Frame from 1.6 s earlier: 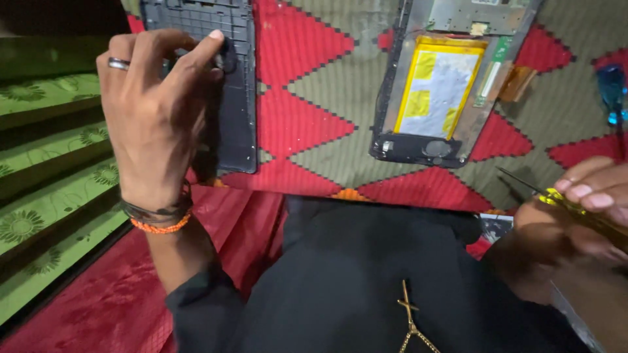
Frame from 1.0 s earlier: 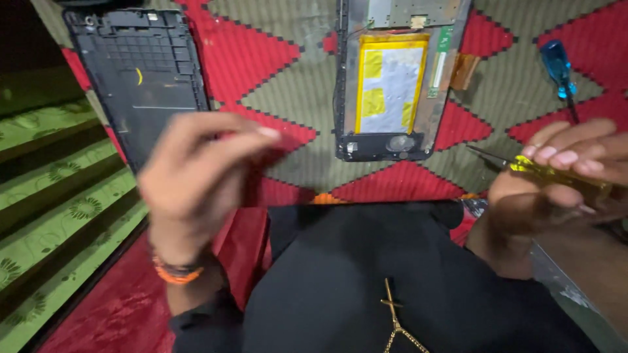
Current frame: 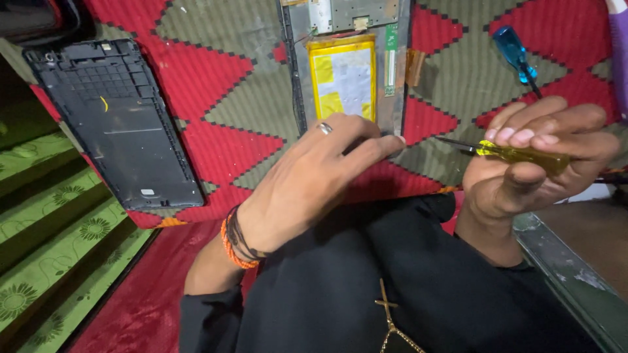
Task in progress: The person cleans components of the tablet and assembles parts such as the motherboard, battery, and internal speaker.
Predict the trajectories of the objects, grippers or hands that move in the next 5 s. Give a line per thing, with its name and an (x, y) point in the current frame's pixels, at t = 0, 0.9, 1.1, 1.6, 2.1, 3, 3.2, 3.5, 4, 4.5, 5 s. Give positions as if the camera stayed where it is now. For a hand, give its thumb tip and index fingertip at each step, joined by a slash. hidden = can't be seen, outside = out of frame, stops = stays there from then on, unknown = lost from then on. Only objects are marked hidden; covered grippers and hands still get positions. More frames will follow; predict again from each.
yellow-handled screwdriver: (503, 152) (502, 154) (503, 154) (504, 153) (504, 153) (502, 155) (500, 155) (507, 172) (453, 171) (449, 170) (458, 158)
small black oval speaker: (356, 148) (366, 145) stops
left hand: (359, 172)/(396, 141) (359, 168)/(363, 137) (357, 166)/(362, 136) (358, 166)/(367, 142) (354, 171)/(364, 149) (351, 159)/(352, 137) (355, 157)/(350, 139) (353, 158)/(351, 138) (347, 156)/(350, 133) (353, 153)/(350, 132) (350, 160)/(352, 140)
right hand: (517, 178)/(542, 141) (516, 178)/(537, 144) (514, 177)/(537, 144) (514, 176)/(540, 143) (519, 177)/(540, 140) (514, 179)/(537, 143) (514, 175)/(538, 141) (519, 188)/(541, 146) (432, 164)/(458, 154) (424, 161)/(437, 158) (453, 143)/(467, 141)

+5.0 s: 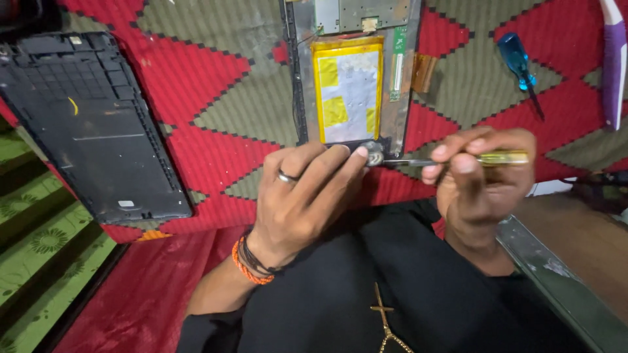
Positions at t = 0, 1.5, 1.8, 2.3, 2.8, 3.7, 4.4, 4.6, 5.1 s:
yellow-handled screwdriver: (456, 161) (524, 45) outside outside outside stops
blue-handled screwdriver: (522, 75) (522, 75) hidden hidden hidden outside (616, 23) (615, 14) (598, 7)
small black oval speaker: (371, 153) outside outside outside outside outside outside outside (417, 10)
left hand: (356, 168)/(360, 149) outside outside outside (414, 2)/outside (386, 8)/outside (415, 6)/outside (429, 10)/outside (415, 44)/outside
right hand: (458, 150)/(472, 148) (610, 32)/outside outside outside outside (572, 9)/outside outside outside outside

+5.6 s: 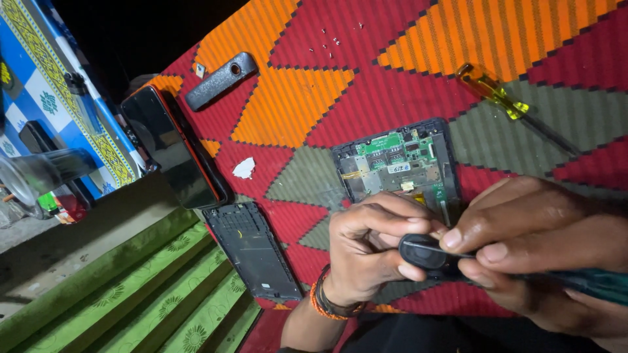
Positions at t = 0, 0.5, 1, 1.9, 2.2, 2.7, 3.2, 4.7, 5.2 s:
blue-handled screwdriver: (569, 277) (572, 278) (576, 283) (572, 264) (560, 264) (567, 276) (567, 280) (564, 284) (562, 285)
small black oval speaker: (423, 252) (423, 254) (425, 259) (421, 249) (410, 240) (412, 243) (415, 245) (418, 256) (420, 258)
left hand: (422, 280)/(416, 227) (420, 282)/(417, 234) (419, 284)/(415, 236) (429, 266)/(412, 224) (424, 257)/(403, 217) (428, 262)/(404, 219) (426, 264)/(405, 224) (428, 279)/(416, 233) (428, 281)/(419, 239)
right hand: (475, 265)/(505, 255) (483, 265)/(512, 263) (480, 269)/(505, 266) (505, 264)/(513, 250) (503, 251)/(484, 237) (497, 255)/(480, 242) (494, 257)/(482, 245) (486, 264)/(476, 260) (496, 264)/(477, 255)

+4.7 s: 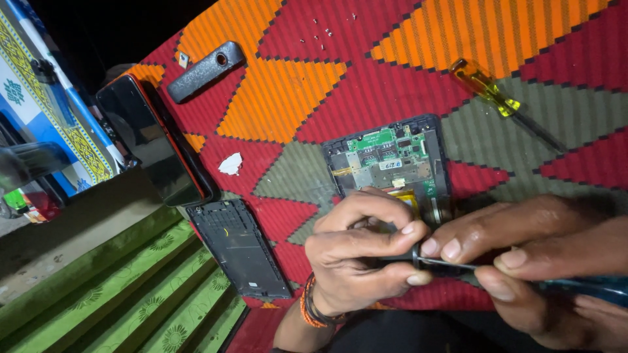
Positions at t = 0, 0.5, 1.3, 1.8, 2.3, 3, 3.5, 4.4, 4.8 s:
blue-handled screwdriver: (564, 284) (563, 287) (569, 293) (567, 292) (566, 293) (571, 286) (571, 284) (582, 250) (589, 240)
small black oval speaker: (416, 256) (418, 258) (425, 269) (423, 268) (424, 271) (422, 266) (426, 268) (428, 262) (421, 258)
left hand: (426, 279)/(414, 233) (426, 281)/(417, 239) (430, 289)/(421, 244) (427, 289)/(419, 245) (425, 300)/(419, 248) (424, 295)/(419, 245) (427, 298)/(421, 248) (423, 290)/(428, 244) (407, 273)/(429, 240)
right hand: (485, 263)/(476, 260) (495, 264)/(476, 256) (507, 281)/(533, 266) (505, 281)/(536, 263) (508, 286)/(541, 273) (503, 276)/(529, 254) (498, 274)/(531, 259) (497, 257)/(531, 228) (509, 244)/(499, 229)

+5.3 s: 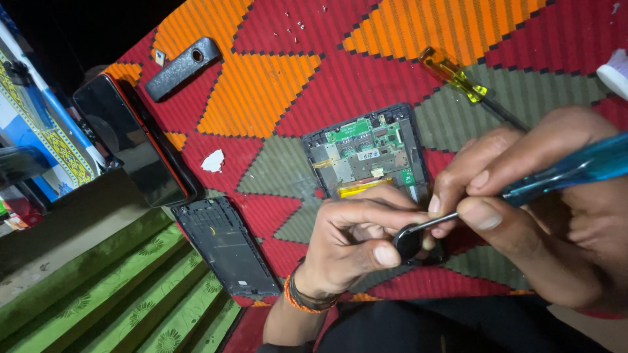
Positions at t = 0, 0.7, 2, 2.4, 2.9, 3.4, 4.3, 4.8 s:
blue-handled screwdriver: (535, 186) (537, 202) (560, 260) (536, 251) (512, 193) (484, 221) (484, 215) (488, 205)
small black oval speaker: (408, 242) (413, 251) (398, 235) (408, 242) (397, 226) (416, 230) (396, 217) (399, 213)
left hand: (390, 252)/(414, 226) (396, 261)/(420, 235) (382, 250)/(404, 219) (391, 257)/(414, 224) (379, 239)/(382, 212) (406, 243)/(389, 230) (385, 226)/(375, 219) (388, 223)/(383, 218)
right hand: (482, 199)/(494, 169) (472, 218)/(487, 190) (508, 261)/(527, 237) (469, 242)/(465, 231) (453, 223)/(443, 183) (409, 242)/(414, 213) (424, 222)/(408, 202) (420, 212)/(425, 209)

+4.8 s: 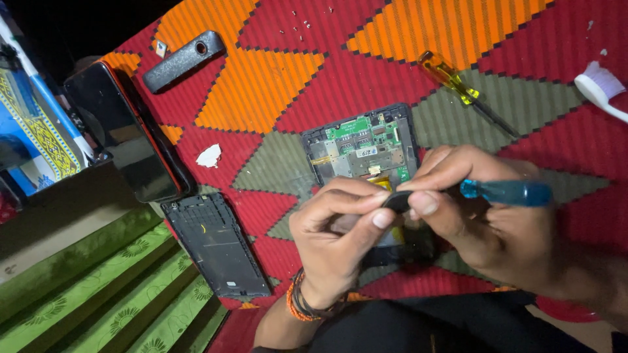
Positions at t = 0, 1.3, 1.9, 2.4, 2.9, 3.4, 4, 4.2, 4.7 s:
blue-handled screwdriver: (484, 191) (460, 162) (459, 162) (459, 161) (458, 166) (462, 164) (473, 165) (480, 160) (473, 164)
small black oval speaker: (398, 202) (405, 204) (406, 206) (407, 206) (404, 212) (408, 210) (407, 204) (410, 195) (402, 198)
left hand: (386, 213)/(381, 207) (388, 219)/(384, 198) (398, 235)/(384, 192) (399, 234)/(384, 198) (395, 240)/(381, 204) (398, 235)/(385, 206) (391, 222)/(387, 196) (400, 230)/(388, 193) (390, 220)/(379, 210)
right hand: (419, 199)/(423, 197) (421, 187)/(425, 206) (422, 187)/(423, 205) (421, 187)/(427, 205) (417, 195)/(423, 207) (422, 192)/(426, 205) (427, 187)/(425, 201) (435, 177)/(433, 194) (420, 188)/(424, 188)

